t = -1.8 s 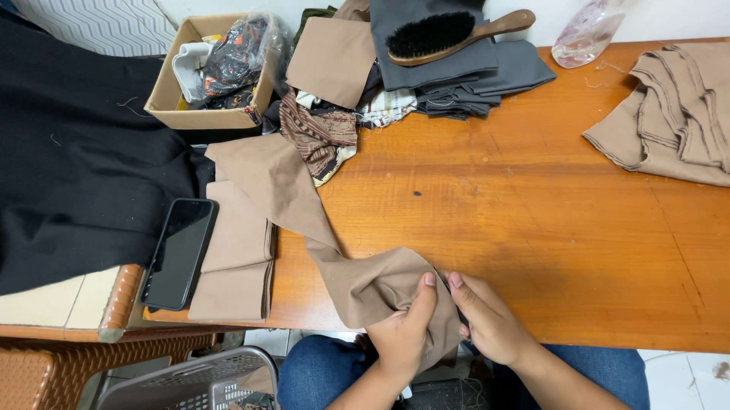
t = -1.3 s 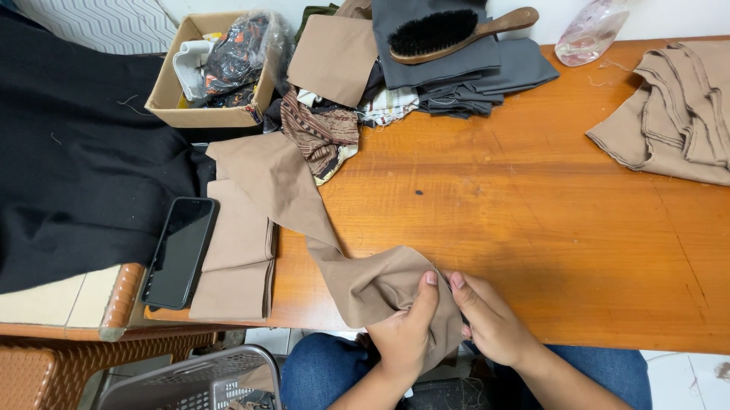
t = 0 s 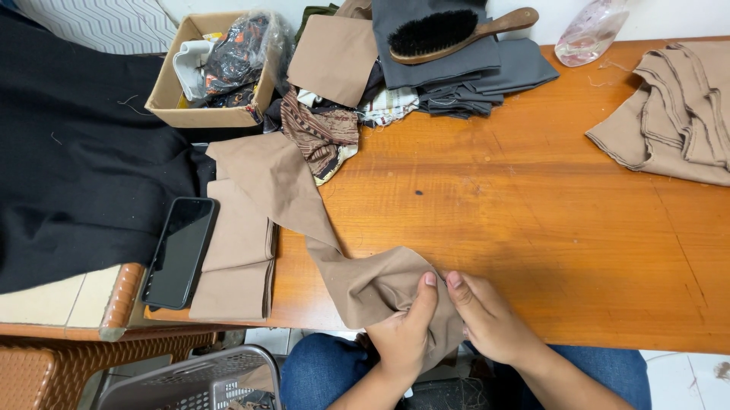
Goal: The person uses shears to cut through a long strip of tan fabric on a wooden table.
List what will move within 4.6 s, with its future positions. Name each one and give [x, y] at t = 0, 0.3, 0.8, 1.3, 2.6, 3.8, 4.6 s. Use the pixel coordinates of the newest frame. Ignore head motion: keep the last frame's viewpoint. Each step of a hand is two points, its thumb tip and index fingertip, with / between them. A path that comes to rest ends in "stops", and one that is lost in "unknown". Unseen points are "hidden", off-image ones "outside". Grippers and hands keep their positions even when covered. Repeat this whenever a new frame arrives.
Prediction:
long tan fabric strip: [327, 245] [327, 245] [326, 245] [326, 245] [318, 243] [291, 243] [308, 235]
small black shears: [459, 306] [459, 306] hidden hidden [445, 328] [460, 317] [467, 298]
left hand: [427, 274]/[405, 261] [428, 273]/[411, 263] [430, 277]/[408, 264] [431, 276]/[403, 259] [313, 291]/[318, 222] [219, 310]/[285, 257] [341, 292]/[334, 254]
right hand: [450, 276]/[437, 315] [451, 275]/[439, 312] [453, 274]/[453, 318] [453, 274]/[446, 314] [425, 340]/[450, 343] [438, 322]/[453, 337] [449, 300]/[451, 309]

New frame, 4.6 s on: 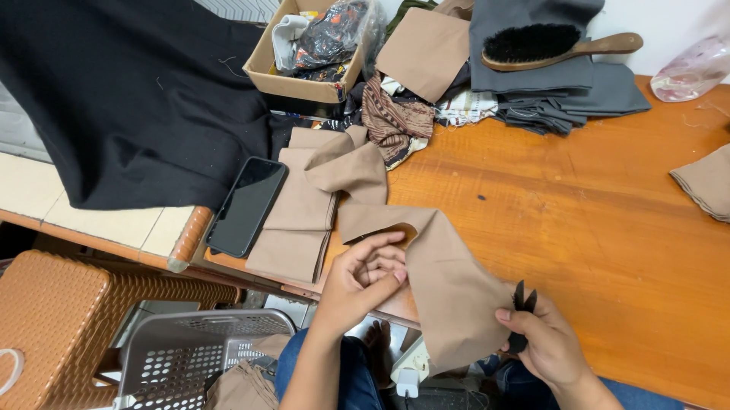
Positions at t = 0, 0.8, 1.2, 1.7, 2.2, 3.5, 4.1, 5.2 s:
long tan fabric strip: [376, 216] [372, 235] [377, 221] [378, 227] [395, 231] [392, 241] [393, 236] [410, 226]
small black shears: [521, 313] [516, 345] [508, 340] [511, 321] [519, 313] [513, 317] [515, 316] [517, 310]
left hand: [406, 277]/[405, 239] [433, 316]/[446, 274] [344, 240]/[404, 205] [402, 289]/[416, 266] [458, 317]/[452, 266] [447, 277]/[441, 272] [469, 305]/[464, 276] [482, 265]/[505, 276]
right hand: [501, 311]/[501, 320] [492, 348]/[495, 358] [478, 340]/[497, 352] [478, 327]/[510, 335] [482, 316]/[509, 324] [477, 323]/[487, 326] [487, 305]/[490, 326] [534, 289]/[479, 269]

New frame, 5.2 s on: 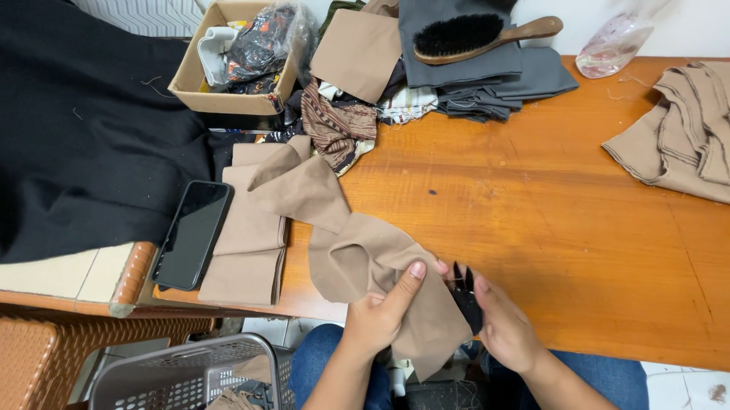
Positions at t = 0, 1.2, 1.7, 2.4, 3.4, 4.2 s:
left hand: [421, 263]/[446, 270] [451, 280]/[455, 267] [448, 280]/[453, 270] [450, 279]/[452, 269] [458, 287]/[461, 282] [457, 286]/[462, 287]
right hand: [478, 277]/[429, 264] [473, 283]/[458, 317] [470, 282]/[461, 318] [469, 280]/[462, 316] [467, 280]/[466, 319] [469, 274]/[469, 315]

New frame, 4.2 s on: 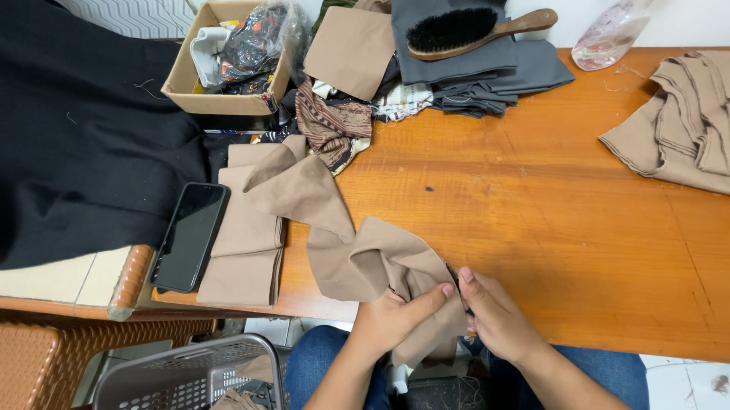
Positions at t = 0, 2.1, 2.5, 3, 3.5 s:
long tan fabric strip: [347, 237] [305, 255] [309, 260] [292, 233] [335, 227]
small black shears: [462, 292] [456, 268] [460, 272] [461, 284] [454, 337]
right hand: [462, 272]/[463, 313] [438, 272]/[434, 278] [443, 275]/[440, 282] [439, 291]/[447, 301] [445, 348]/[464, 351]

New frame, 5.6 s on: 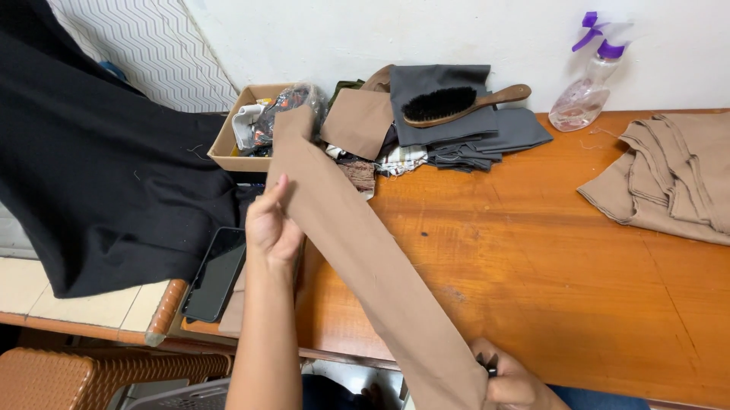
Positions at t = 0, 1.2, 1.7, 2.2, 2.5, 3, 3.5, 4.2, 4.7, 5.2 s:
long tan fabric strip: [363, 256] [340, 239] [343, 236] [342, 247] [341, 253] [348, 258] [346, 231] [337, 217] stops
small black shears: [489, 367] [468, 352] [480, 341] [472, 351] [465, 359] [469, 371] [472, 278] [438, 267] [429, 271] [438, 272]
left hand: [286, 178]/[297, 161] [252, 125]/[226, 121] [402, 354]/[421, 337] [388, 360]/[405, 326] [353, 358]/[370, 328] [382, 345]/[399, 331] [412, 282]/[415, 258] [401, 259]/[404, 240] [397, 260]/[402, 249] [401, 262]/[394, 266]
right hand: [481, 392]/[470, 373] [468, 382]/[446, 365] [456, 352]/[445, 334] [444, 360]/[428, 344] [438, 366]/[427, 349] [445, 378]/[438, 346] [442, 291]/[435, 259] [434, 243]/[413, 256] [414, 275]/[408, 281] [422, 277]/[425, 283]

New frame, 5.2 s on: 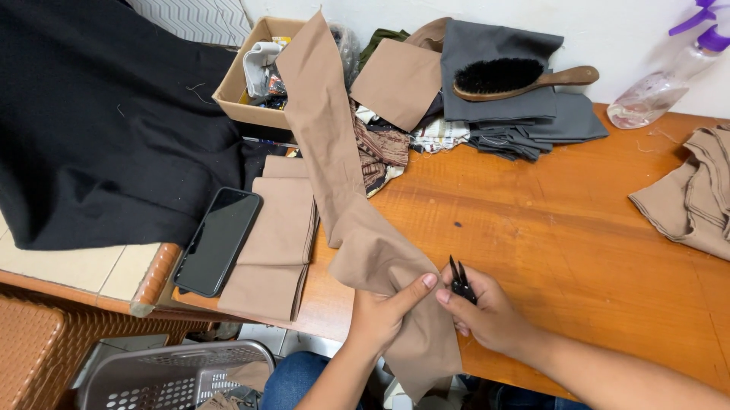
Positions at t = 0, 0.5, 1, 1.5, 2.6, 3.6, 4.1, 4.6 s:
small black shears: [462, 286] [459, 310] [465, 310] stops
left hand: [428, 276]/[417, 278] [433, 280]/[432, 253] [438, 279]/[434, 284] [438, 279]/[432, 285] [436, 280]/[430, 284] [437, 280]/[433, 282] [438, 281]/[434, 281] [443, 283]/[437, 288]
right hand: [443, 289]/[445, 295] [459, 285]/[435, 318] [464, 280]/[456, 334] [462, 280]/[457, 333] [458, 279]/[455, 331] [458, 279]/[459, 330] [457, 279]/[459, 326] [456, 272]/[458, 319]

